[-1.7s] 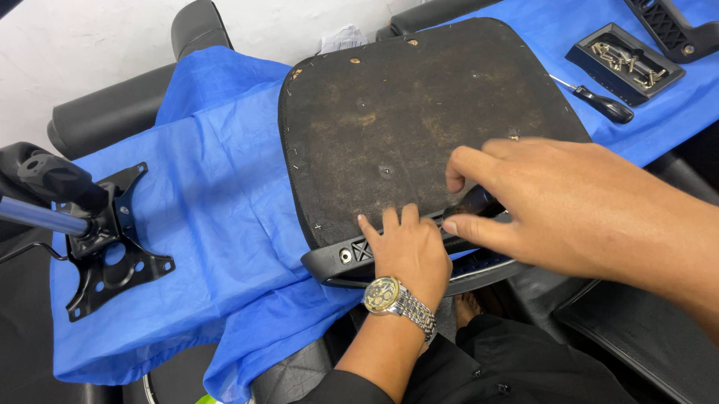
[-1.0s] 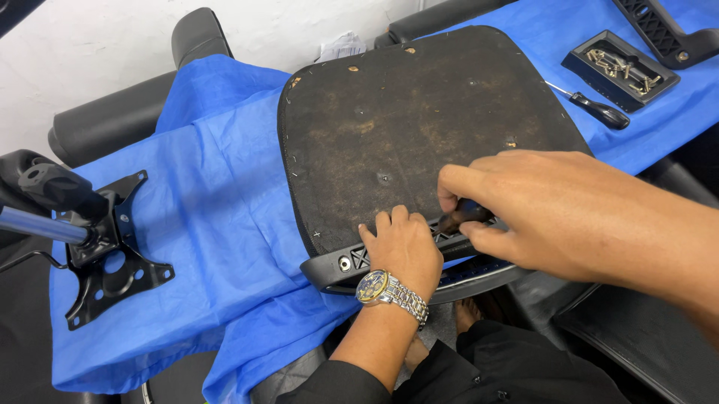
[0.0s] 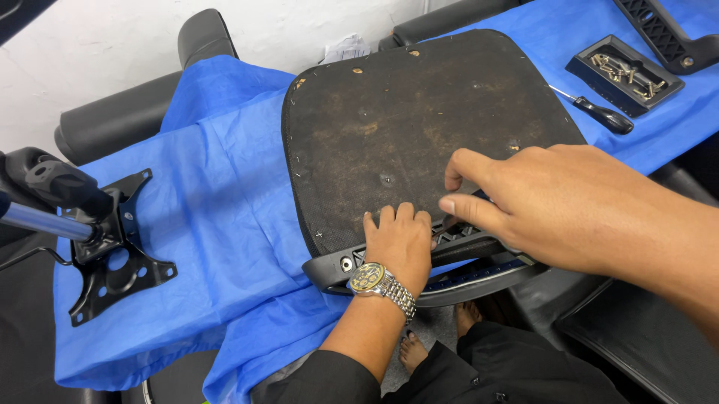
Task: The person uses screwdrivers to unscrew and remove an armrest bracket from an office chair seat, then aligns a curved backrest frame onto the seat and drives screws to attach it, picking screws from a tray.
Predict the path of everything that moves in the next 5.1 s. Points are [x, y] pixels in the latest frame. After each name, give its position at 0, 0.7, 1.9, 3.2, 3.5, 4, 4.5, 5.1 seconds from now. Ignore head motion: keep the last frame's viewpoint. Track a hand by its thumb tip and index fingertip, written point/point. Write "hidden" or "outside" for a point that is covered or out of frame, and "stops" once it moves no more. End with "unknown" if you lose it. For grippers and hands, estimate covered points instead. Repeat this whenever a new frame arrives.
black-handled screwdriver with thick shaft: [455, 219] [463, 208] [457, 164] [452, 170] [451, 163] [455, 169] stops
left hand: [433, 239]/[423, 225] [426, 238]/[424, 229] [423, 236]/[412, 224] [423, 230]/[412, 224] [419, 232]/[417, 221] [417, 233]/[413, 231] stops
right hand: [473, 217]/[487, 197] [463, 230]/[458, 195] [491, 185]/[485, 160] [479, 190]/[459, 164] [477, 183]/[458, 158] [512, 133]/[511, 115] [543, 145]/[551, 134] [541, 137]/[548, 121]

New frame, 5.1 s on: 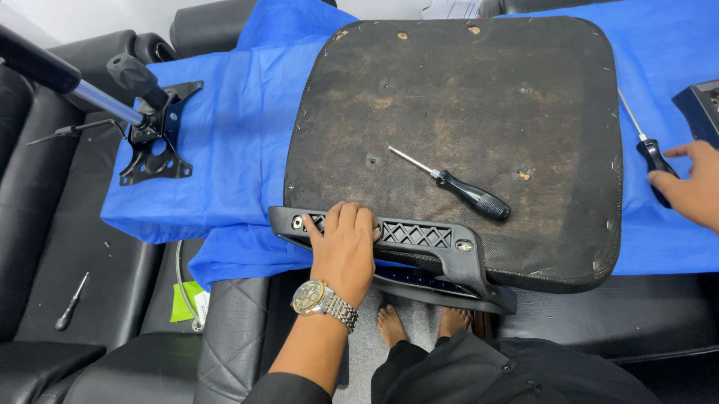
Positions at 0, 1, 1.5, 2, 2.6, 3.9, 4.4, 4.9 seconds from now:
small metal screw: hidden [526, 165] [584, 129] [636, 97] hidden hidden [708, 114] hidden
left hand: [375, 229]/[370, 224] [509, 207]/[490, 194] [509, 224]/[508, 214] [509, 230]/[514, 208] [513, 229]/[520, 203] [518, 222]/[517, 197] [518, 222]/[515, 198] [515, 221]/[511, 201]
right hand: [648, 175]/[673, 158] [538, 171]/[533, 185] outside/[702, 139] outside [645, 121]/[630, 112] [653, 140]/[650, 120] [713, 117]/outside [709, 156]/outside

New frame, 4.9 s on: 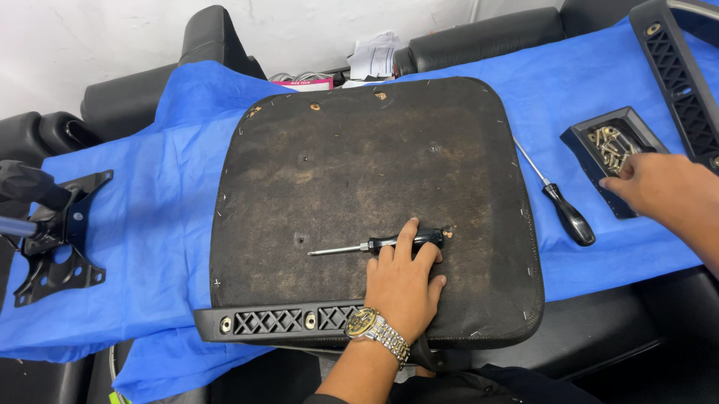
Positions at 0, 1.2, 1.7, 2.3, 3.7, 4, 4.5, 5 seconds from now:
black-handled screwdriver with thick shaft: [377, 245] [382, 250] [458, 290] [440, 323] [403, 338] [497, 243] [412, 246] [395, 241]
left hand: [442, 282]/[436, 261] [400, 317]/[397, 299] [383, 338]/[377, 296] [388, 356]/[400, 308] [375, 336]/[395, 293] [372, 343]/[398, 292] [364, 297]/[374, 263] [377, 249]/[348, 217]
right hand: [606, 185]/[630, 184] [413, 284]/[402, 250] [480, 288]/[468, 277] [435, 323]/[446, 309] [380, 383]/[386, 349] [496, 280]/[504, 254] [451, 297]/[433, 274] [563, 241]/[557, 205]

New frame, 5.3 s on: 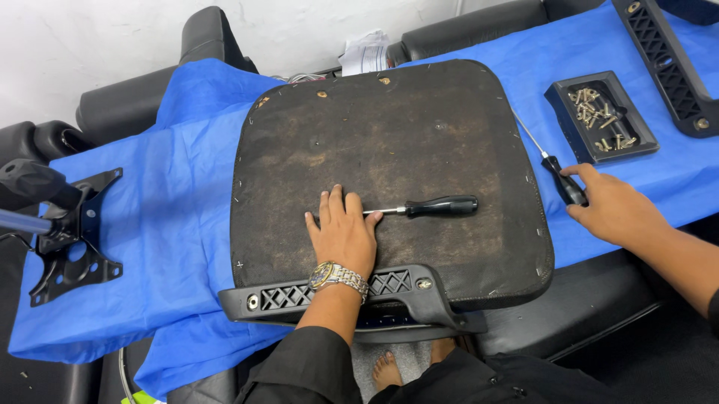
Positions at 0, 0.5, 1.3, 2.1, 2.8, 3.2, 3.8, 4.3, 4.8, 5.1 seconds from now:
black-handled screwdriver with thin shaft: [552, 165] [577, 118] [415, 294] [381, 319] [375, 321] [379, 310] [389, 312] [400, 309] [381, 317] [367, 328]
left hand: [379, 211]/[357, 207] [408, 244]/[384, 214] [409, 290]/[409, 278] [407, 288]/[410, 283] [414, 303]/[416, 279] stops
right hand: [571, 207]/[568, 171] [606, 86]/[610, 86] [445, 267]/[460, 226] [407, 297]/[436, 263] [396, 297]/[426, 265] [395, 275]/[430, 258] [430, 303]/[445, 273] [415, 271]/[460, 249] [391, 276]/[433, 261] [371, 284]/[414, 262]

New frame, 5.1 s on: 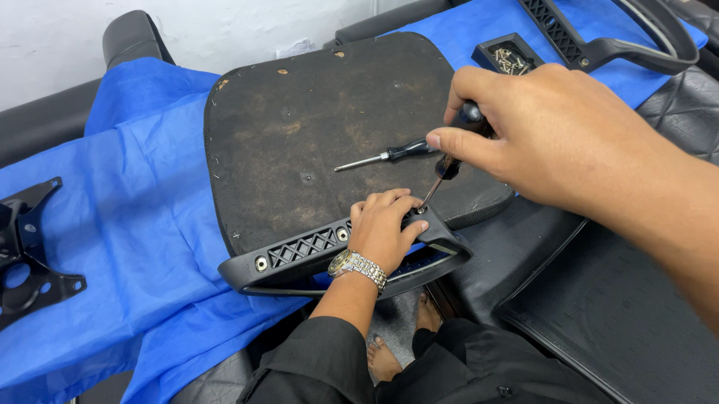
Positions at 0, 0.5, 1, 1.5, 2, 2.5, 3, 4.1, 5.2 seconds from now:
right hand: [434, 141]/[460, 122] [440, 156]/[463, 130] [454, 161]/[465, 136] [453, 169]/[441, 127] [464, 146]/[476, 119] [464, 146]/[461, 108] [464, 145]/[473, 117] [473, 171]/[430, 130] [471, 160]/[461, 104]

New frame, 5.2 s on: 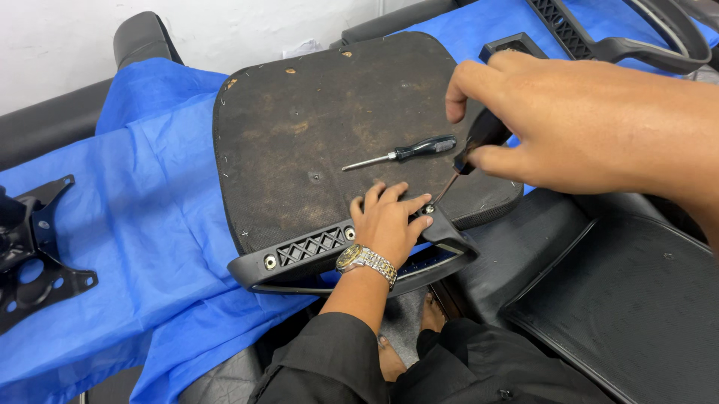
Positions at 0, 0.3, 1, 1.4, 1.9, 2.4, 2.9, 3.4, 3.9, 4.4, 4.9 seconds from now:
black-handled screwdriver with thin shaft: [465, 162] [465, 161] [467, 164] [481, 162] [475, 160] [473, 165] [468, 170] [473, 167] [461, 163] [473, 166] [471, 165]
right hand: [479, 157]/[470, 99] [480, 146]/[451, 86] [496, 156]/[464, 110] [496, 139]/[508, 122] [486, 133]/[508, 114] [475, 124]/[505, 111] [482, 158]/[489, 126] [493, 149]/[491, 105] [485, 143]/[479, 99] [492, 151]/[488, 112] [499, 147]/[502, 111]

